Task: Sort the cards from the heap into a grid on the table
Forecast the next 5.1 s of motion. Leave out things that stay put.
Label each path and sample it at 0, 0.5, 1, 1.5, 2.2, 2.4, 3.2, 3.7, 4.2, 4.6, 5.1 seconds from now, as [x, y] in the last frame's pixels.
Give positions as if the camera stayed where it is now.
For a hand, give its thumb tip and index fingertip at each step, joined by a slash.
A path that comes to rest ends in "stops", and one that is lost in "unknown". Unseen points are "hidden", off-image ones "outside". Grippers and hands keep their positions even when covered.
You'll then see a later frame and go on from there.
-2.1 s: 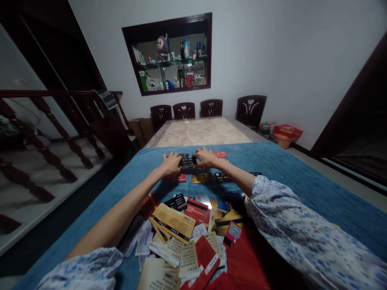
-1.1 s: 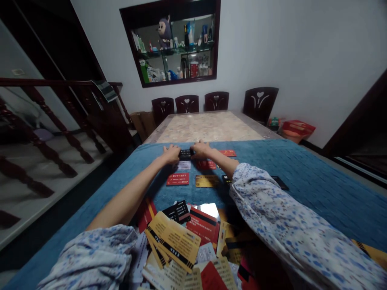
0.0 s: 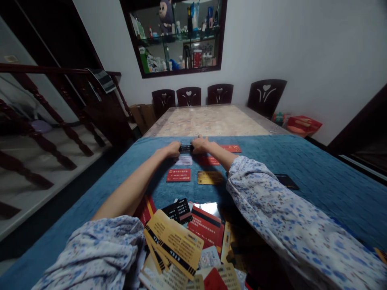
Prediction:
gold card with black stripe: [174, 242] [174, 242] [174, 242] [174, 242] [174, 242] [174, 242] [174, 242] [179, 238] [183, 232] [181, 221] [179, 209]
left hand: [176, 155]/[181, 152] [176, 155]/[181, 151] [174, 155]/[181, 147] [174, 160]/[181, 151] [174, 185]/[183, 174] [174, 195]/[184, 185] [172, 241]/[180, 221] [177, 228]/[183, 220] [179, 240]/[183, 224] [167, 222]/[182, 220] [166, 214]/[177, 194]
right hand: [194, 153]/[192, 149] [193, 152]/[191, 149] [196, 152]/[194, 147] [197, 156]/[192, 153] [193, 184]/[191, 184] [192, 199]/[189, 197] [184, 255]/[182, 234] [189, 261]/[185, 223] [196, 241]/[195, 223] [196, 218]/[196, 219] [195, 208]/[184, 198]

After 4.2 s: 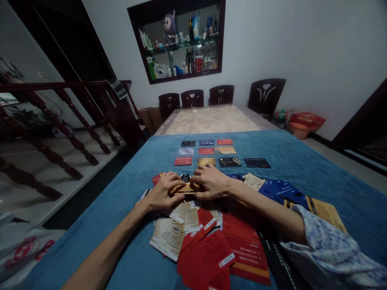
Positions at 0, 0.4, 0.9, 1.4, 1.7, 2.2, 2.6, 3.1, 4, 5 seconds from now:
gold card with black stripe: [186, 188] [185, 183] [183, 177] [184, 174] [184, 173] [188, 168] [193, 163] [210, 155] [224, 147] [227, 147]
left hand: [184, 195]/[187, 188] [176, 186]/[186, 185] [175, 183]/[182, 170] [174, 180]/[181, 170] [174, 178]/[181, 168] [179, 175]/[182, 161] [184, 170]/[188, 156] [201, 162]/[205, 151] [215, 153]/[216, 148] [217, 153]/[218, 151]
right hand: [194, 195]/[194, 187] [195, 182]/[195, 184] [194, 178]/[187, 173] [193, 176]/[185, 168] [195, 176]/[186, 166] [196, 170]/[190, 160] [202, 165]/[198, 157] [219, 158]/[218, 153] [230, 153]/[230, 149] [232, 153]/[230, 149]

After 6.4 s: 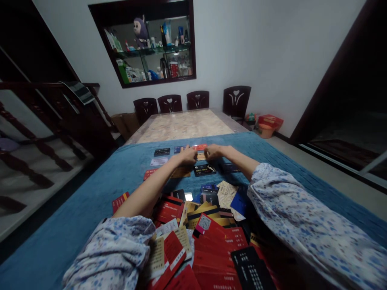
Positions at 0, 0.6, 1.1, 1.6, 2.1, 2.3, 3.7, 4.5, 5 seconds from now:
gold card with black stripe: [292, 214] [292, 214] [292, 214] [292, 214] [292, 214] [292, 214] [287, 196] [285, 194] [288, 186]
left hand: [194, 162]/[195, 160] [194, 161]/[198, 155] [198, 168]/[204, 160] [211, 179]/[219, 171] [243, 201]/[252, 193] [261, 212]/[266, 206] [290, 207]/[281, 196] [271, 190]/[279, 191] [271, 180]/[279, 181]
right hand: [209, 161]/[207, 160] [209, 159]/[206, 153] [220, 162]/[215, 157] [241, 173]/[237, 175] [267, 187]/[263, 188] [273, 190]/[268, 190] unknown

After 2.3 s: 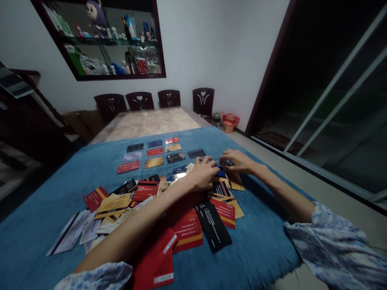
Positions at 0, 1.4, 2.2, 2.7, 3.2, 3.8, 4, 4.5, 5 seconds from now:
gold card with black stripe: [235, 180] [231, 168] [230, 167] [232, 162] [229, 161] [228, 161] [228, 160] [224, 158] [217, 159]
left hand: [215, 180]/[218, 176] [232, 174]/[229, 169] [222, 166]/[227, 165] [222, 159]/[228, 159] [219, 161]/[225, 158] [220, 161]/[224, 156] [219, 160]/[223, 155] [214, 163]/[219, 154] [209, 164]/[211, 157]

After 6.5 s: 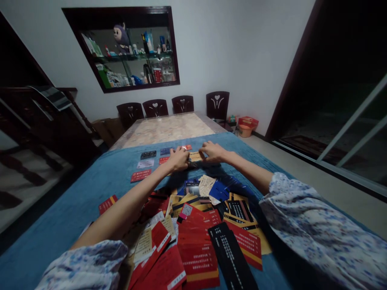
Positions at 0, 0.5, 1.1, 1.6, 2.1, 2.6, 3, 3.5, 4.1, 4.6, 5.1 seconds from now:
gold card with black stripe: [195, 157] [186, 154] stops
black card with lines of white text: [232, 256] [232, 256] [232, 256] [232, 256] [232, 256] [232, 256] [232, 256] [232, 256] [232, 256] [229, 248] [222, 203]
left hand: [186, 164]/[189, 160] [179, 161]/[181, 158] [179, 162]/[180, 160] [178, 162]/[180, 160] [179, 162]/[181, 157] [179, 158]/[182, 154] [182, 162]/[187, 156] [198, 173]/[204, 167] [225, 198]/[225, 191] [226, 240]/[234, 197] [214, 196]/[217, 181]
right hand: [203, 161]/[202, 158] [193, 158]/[192, 155] [193, 160]/[191, 157] [193, 160]/[189, 158] [192, 158]/[190, 153] [205, 155]/[200, 153] [216, 162]/[214, 163] [230, 174]/[228, 176] [235, 183]/[233, 183] [235, 184]/[233, 184] [234, 183]/[230, 183]

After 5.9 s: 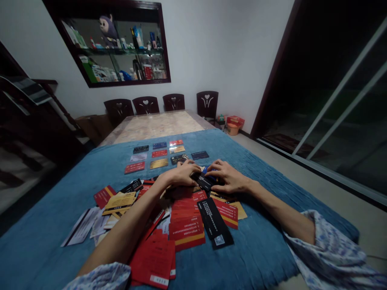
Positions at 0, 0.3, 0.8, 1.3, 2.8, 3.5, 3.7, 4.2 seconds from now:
black card with lines of white text: [206, 183] [205, 182] [202, 177] [204, 172] [204, 168] [204, 166] stops
left hand: [196, 185]/[202, 179] [196, 184]/[202, 178] [186, 175]/[196, 177] [196, 173]/[199, 174] [196, 168]/[202, 163] [193, 166]/[200, 160] [193, 165]/[199, 160] [199, 172]/[199, 160]
right hand: [210, 189]/[203, 180] [209, 189]/[203, 180] [209, 178]/[208, 182] [211, 174]/[210, 178] [212, 165]/[207, 165] [211, 172]/[206, 160] [210, 172]/[205, 159] [211, 170]/[205, 156]

